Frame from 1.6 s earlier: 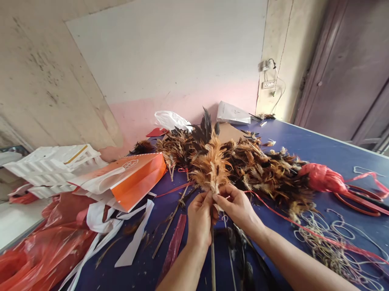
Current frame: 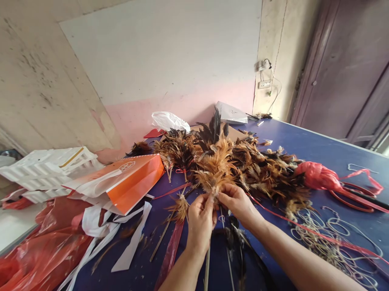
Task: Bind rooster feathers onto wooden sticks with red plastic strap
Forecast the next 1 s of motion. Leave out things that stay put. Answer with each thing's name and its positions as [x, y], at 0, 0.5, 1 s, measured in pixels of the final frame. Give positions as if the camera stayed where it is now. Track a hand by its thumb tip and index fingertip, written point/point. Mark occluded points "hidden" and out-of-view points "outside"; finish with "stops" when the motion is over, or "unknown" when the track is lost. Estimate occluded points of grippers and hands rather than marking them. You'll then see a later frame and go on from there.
red plastic strap: [258, 203] [261, 205] [247, 235]
left hand: [216, 193]/[217, 199] [218, 195]/[217, 201] [208, 195]/[208, 200]
right hand: [215, 192]/[219, 200] [215, 191]/[220, 199] [215, 195]/[214, 207]

